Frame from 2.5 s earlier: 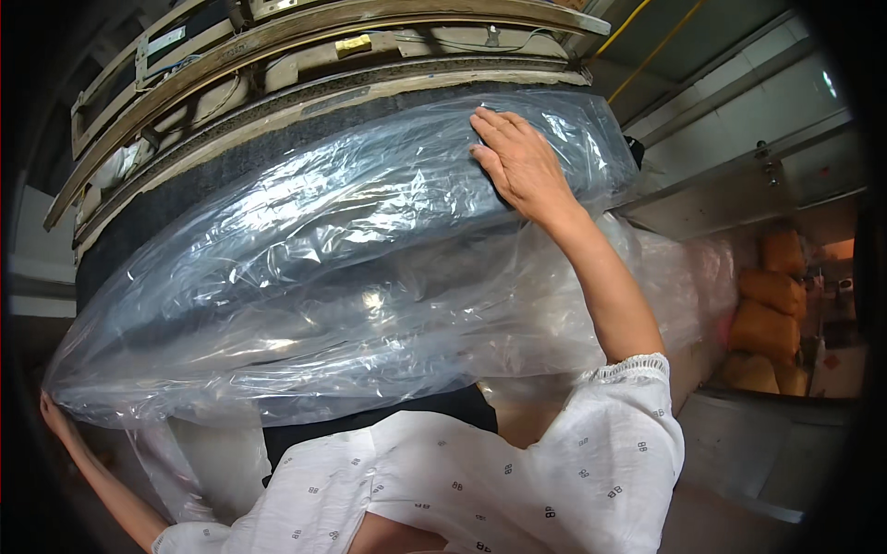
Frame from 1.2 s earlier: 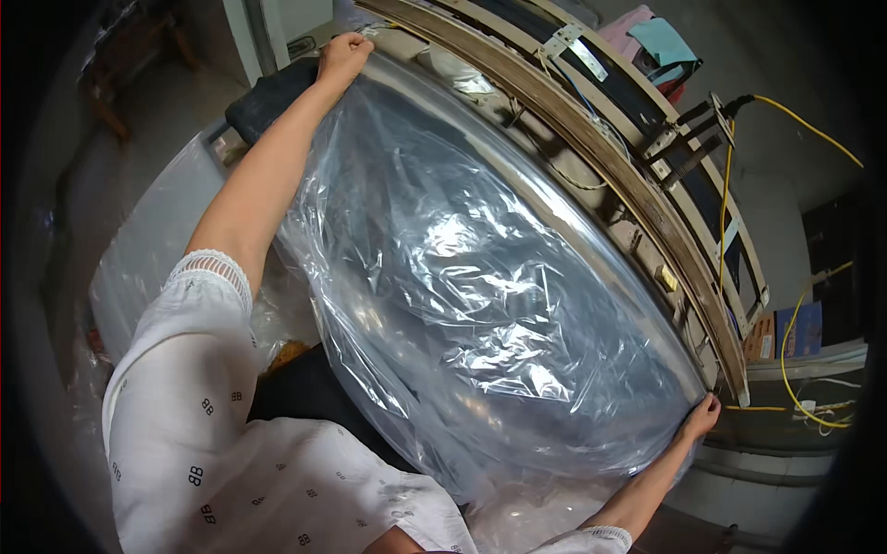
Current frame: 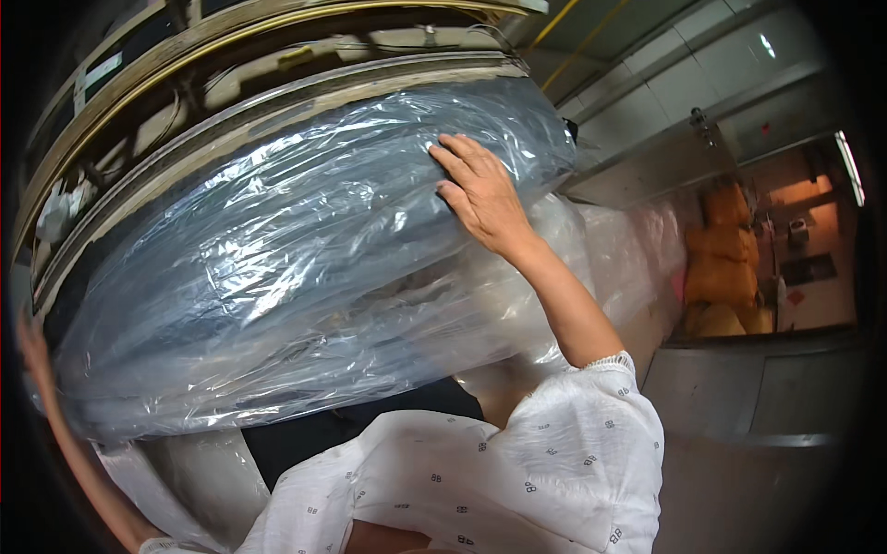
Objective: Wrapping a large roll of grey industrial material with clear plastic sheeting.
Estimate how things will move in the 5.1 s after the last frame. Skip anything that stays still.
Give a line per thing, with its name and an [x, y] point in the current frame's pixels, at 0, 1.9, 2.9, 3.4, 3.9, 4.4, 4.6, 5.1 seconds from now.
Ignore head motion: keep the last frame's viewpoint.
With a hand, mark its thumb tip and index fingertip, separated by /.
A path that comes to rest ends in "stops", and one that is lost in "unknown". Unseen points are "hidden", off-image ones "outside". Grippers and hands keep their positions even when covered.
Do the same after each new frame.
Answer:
clear plastic sheeting: [319, 263] [394, 268] [255, 269] [233, 260] [219, 271] [168, 403] [168, 333] [124, 478]
right hand: [453, 188]/[451, 153] [488, 101]/[496, 104] [456, 58]/[458, 60] [459, 58]/[483, 57] [449, 77]/[458, 81] [360, 380]/[331, 369] outside outside

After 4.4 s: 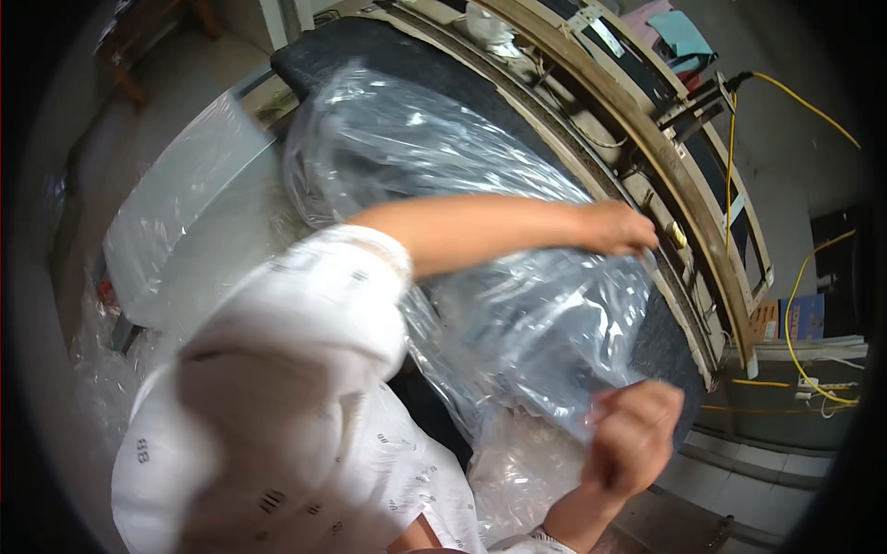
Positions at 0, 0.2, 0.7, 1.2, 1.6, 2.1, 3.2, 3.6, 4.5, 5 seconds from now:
clear plastic sheeting: [499, 277] [494, 225] [371, 201] [413, 199] [531, 258] [559, 309] [454, 307] [424, 321] [571, 387] [524, 351]
left hand: [636, 253]/[644, 245] [648, 277]/[664, 267] [318, 202]/[306, 171] [267, 162]/[283, 157] [376, 344]/[413, 341] [444, 368]/[475, 346] [353, 178]/[361, 154] outside [300, 13]/[297, 9] unknown
right hand: [592, 440]/[605, 423] [446, 527]/[428, 533] [292, 491]/[238, 470] [434, 314]/[444, 305] [770, 345]/[782, 335] [510, 304]/[501, 290] [477, 334]/[520, 332] [492, 442]/[524, 444] [716, 456]/[740, 452] [710, 400]/[711, 407]

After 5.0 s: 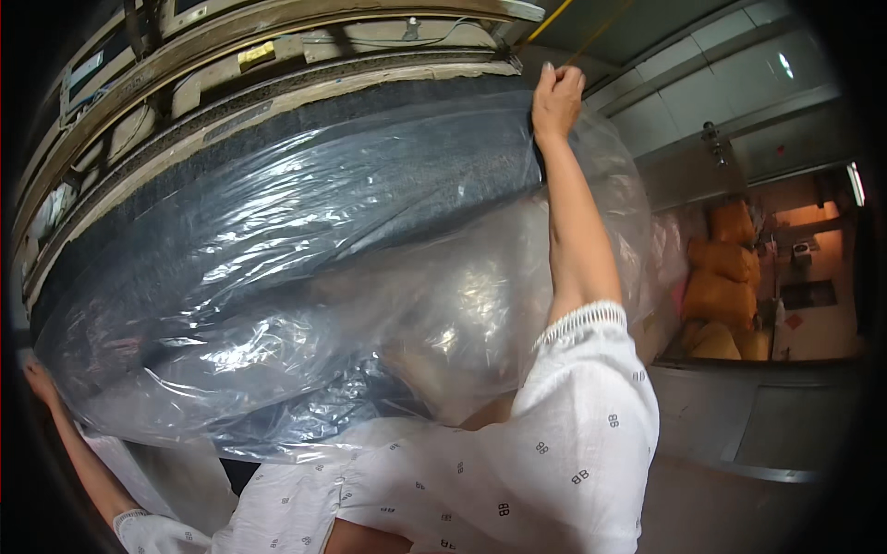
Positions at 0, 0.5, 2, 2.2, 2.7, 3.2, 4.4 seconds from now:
clear plastic sheeting: [340, 270] [235, 324] [157, 448] [204, 434] [292, 300] [285, 295] [278, 328]
right hand: [538, 73]/[551, 76] [572, 104]/[572, 101] [780, 334]/[770, 315] [697, 379]/[699, 343] [581, 188]/[584, 156] [489, 119]/[499, 116] [485, 144]/[487, 137]

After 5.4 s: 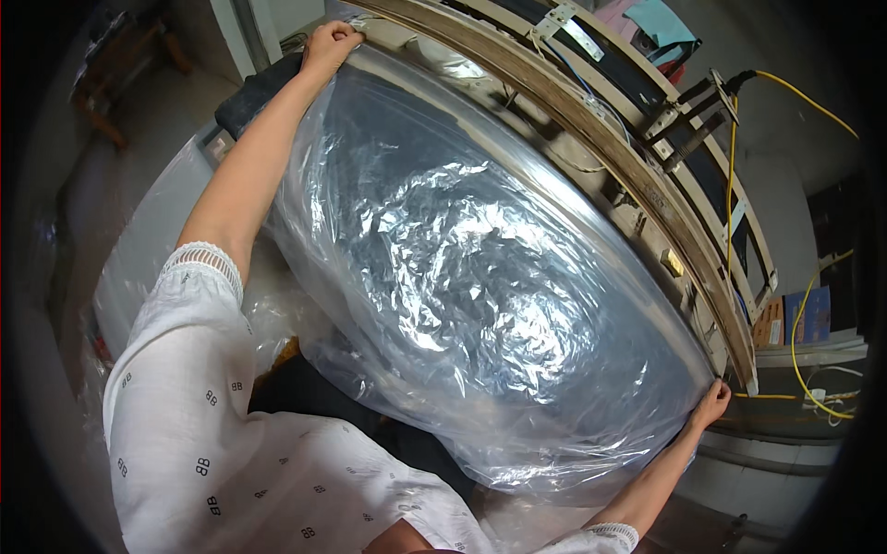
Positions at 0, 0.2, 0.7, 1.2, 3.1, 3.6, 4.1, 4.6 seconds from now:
clear plastic sheeting: [471, 284] [475, 277] [488, 300] [525, 386] [569, 426] [452, 341] [416, 301] [366, 299]
left hand: [359, 36]/[351, 35] [341, 35]/[332, 35] [331, 38]/[330, 42] [454, 68]/[463, 49] [264, 81]/[269, 86] [312, 61]/[304, 60] [323, 53]/[316, 52] [321, 52]/[315, 53]
right hand: [720, 380]/[718, 385] [720, 384]/[720, 393] [719, 387]/[720, 385] [678, 443]/[671, 450] [687, 446]/[703, 437] [707, 427]/[705, 428] [379, 241]/[415, 216] [382, 239]/[386, 240]

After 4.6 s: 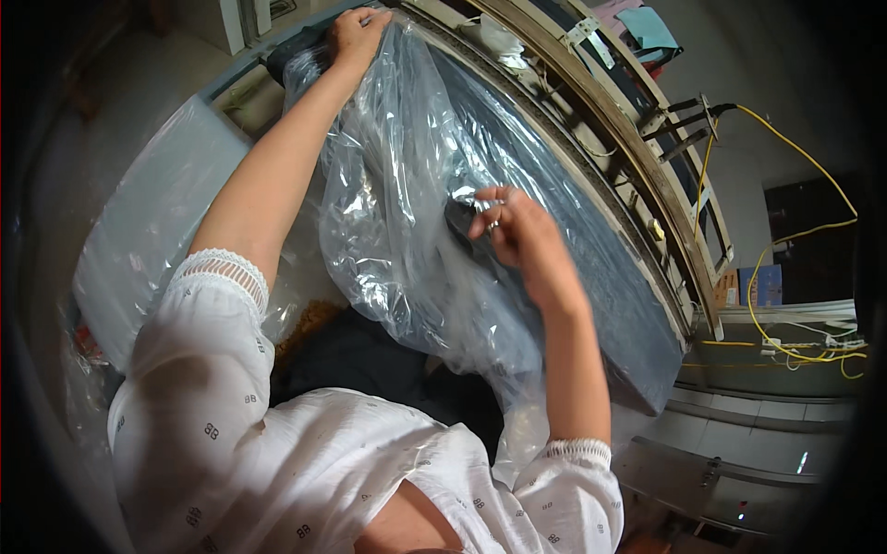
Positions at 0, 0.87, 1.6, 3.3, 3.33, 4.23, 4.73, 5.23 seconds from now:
clear plastic sheeting: [443, 249] [542, 307] [580, 375] [525, 289] [520, 288] [523, 283] [517, 285] [582, 363]
left hand: [394, 14]/[382, 13] [398, 15]/[389, 13] [410, 34]/[405, 26] outside outside outside outside [653, 351]/[656, 341]
right hand: [509, 195]/[496, 196] [704, 492]/[690, 491] [721, 446]/[730, 440] [689, 327]/[688, 329] [685, 325]/[684, 325] [690, 333]/[687, 341] [677, 342]/[667, 351] [640, 396]/[643, 402]

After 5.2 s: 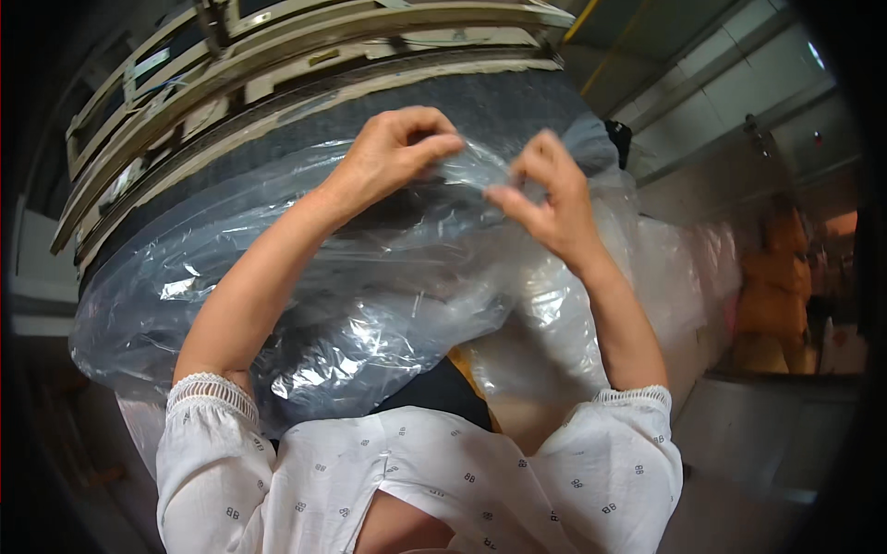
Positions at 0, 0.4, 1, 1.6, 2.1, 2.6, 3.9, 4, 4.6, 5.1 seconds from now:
clear plastic sheeting: [353, 277] [416, 292] [400, 262] [289, 294] [266, 302] [195, 310] [334, 285] [331, 292] [340, 281] [330, 290]
left hand: [436, 143]/[431, 127] [129, 221]/[129, 220] [90, 379]/[87, 377] [100, 271]/[100, 272] [94, 261]/[97, 261] [94, 255]/[97, 253] [90, 309]/[89, 308] stops
right hand: [505, 194]/[526, 191] [674, 335]/[674, 333] [568, 123]/[573, 109] [593, 91]/[605, 95] [137, 270]/[141, 245] [426, 385]/[366, 331] [557, 165]/[572, 171] [572, 184]/[579, 194] [631, 143]/[612, 138] [522, 173]/[522, 157]

